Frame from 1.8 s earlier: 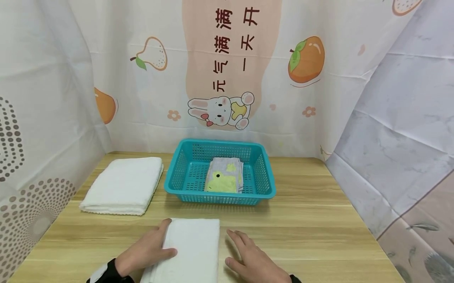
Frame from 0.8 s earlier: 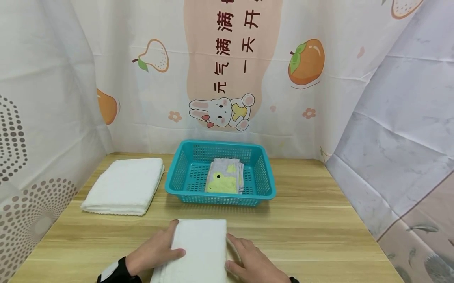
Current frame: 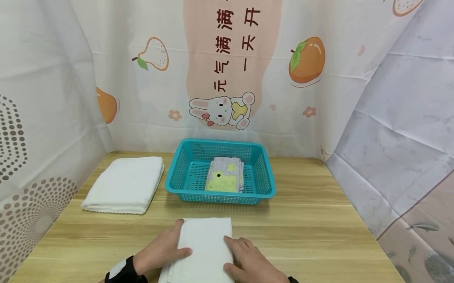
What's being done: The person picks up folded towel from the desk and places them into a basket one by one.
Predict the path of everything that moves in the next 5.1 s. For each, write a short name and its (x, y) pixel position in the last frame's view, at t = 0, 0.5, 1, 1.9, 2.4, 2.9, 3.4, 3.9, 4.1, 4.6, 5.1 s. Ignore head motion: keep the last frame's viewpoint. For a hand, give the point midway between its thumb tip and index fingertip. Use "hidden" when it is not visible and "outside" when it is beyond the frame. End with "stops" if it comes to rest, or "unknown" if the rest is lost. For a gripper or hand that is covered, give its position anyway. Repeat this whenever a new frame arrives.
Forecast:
folded white towel: (201, 252) (203, 252) (206, 250) (212, 250) (212, 250) (213, 250) (213, 249) (213, 249) (213, 247) stops
left hand: (190, 237) (192, 236) (200, 245) (204, 254) (205, 252) (206, 252) (206, 252) (205, 250) (205, 245) (204, 240) (205, 238)
right hand: (227, 255) (225, 254) (228, 249) (231, 250) (232, 249) (232, 249) (233, 249) (234, 248) (235, 246) (235, 243) (236, 242)

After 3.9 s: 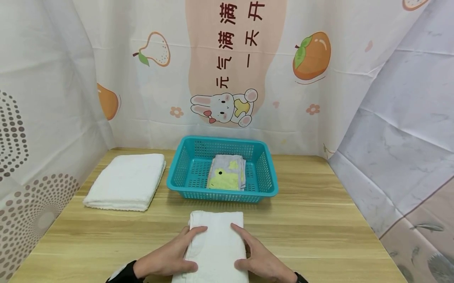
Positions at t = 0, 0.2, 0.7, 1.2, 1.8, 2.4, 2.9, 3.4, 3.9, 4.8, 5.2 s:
folded white towel: (215, 247) (215, 246) (215, 244) (216, 243) (217, 241) (220, 236) (220, 231) (220, 225) (223, 217) (226, 203) (227, 197)
left hand: (207, 248) (207, 244) (206, 238) (207, 237) (208, 233) (208, 225) (208, 218) (209, 212) (212, 204) (215, 190) (216, 185)
right hand: (236, 246) (236, 244) (237, 242) (238, 241) (240, 239) (242, 232) (243, 226) (243, 219) (243, 215) (247, 202) (247, 197)

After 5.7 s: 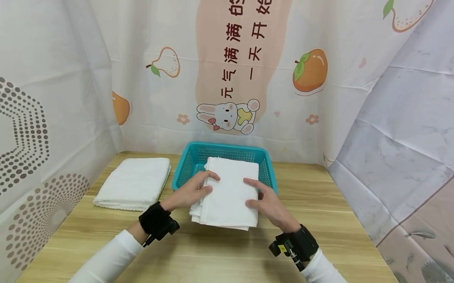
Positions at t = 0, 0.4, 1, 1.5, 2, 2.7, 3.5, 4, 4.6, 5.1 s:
folded white towel: (230, 192) (230, 189) (230, 184) (232, 180) (233, 175) (231, 170) stops
left hand: (219, 185) (220, 183) (220, 178) (222, 174) (222, 169) (222, 165) (225, 170) (222, 171) stops
right hand: (249, 192) (249, 189) (249, 183) (251, 179) (251, 173) (249, 168) (251, 166) (248, 170) stops

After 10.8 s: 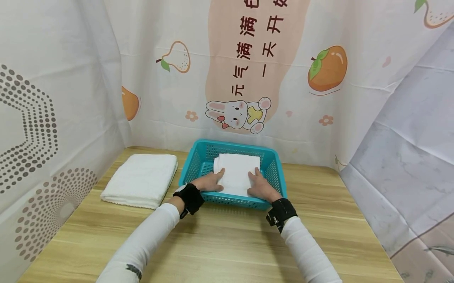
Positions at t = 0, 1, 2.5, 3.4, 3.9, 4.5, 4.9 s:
right hand: (254, 182) (255, 181) (250, 200) (247, 223) (243, 233) (241, 238) (242, 244)

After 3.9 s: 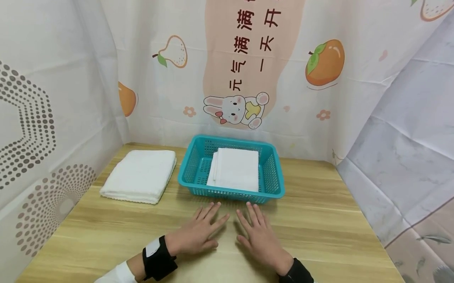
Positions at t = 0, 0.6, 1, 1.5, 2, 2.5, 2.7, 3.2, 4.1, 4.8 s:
left hand: (227, 232) (225, 237) (225, 239) (225, 246) (221, 241) (211, 229) (203, 223) (185, 203) (163, 182) (139, 172)
right hand: (242, 226) (240, 232) (241, 237) (241, 241) unknown

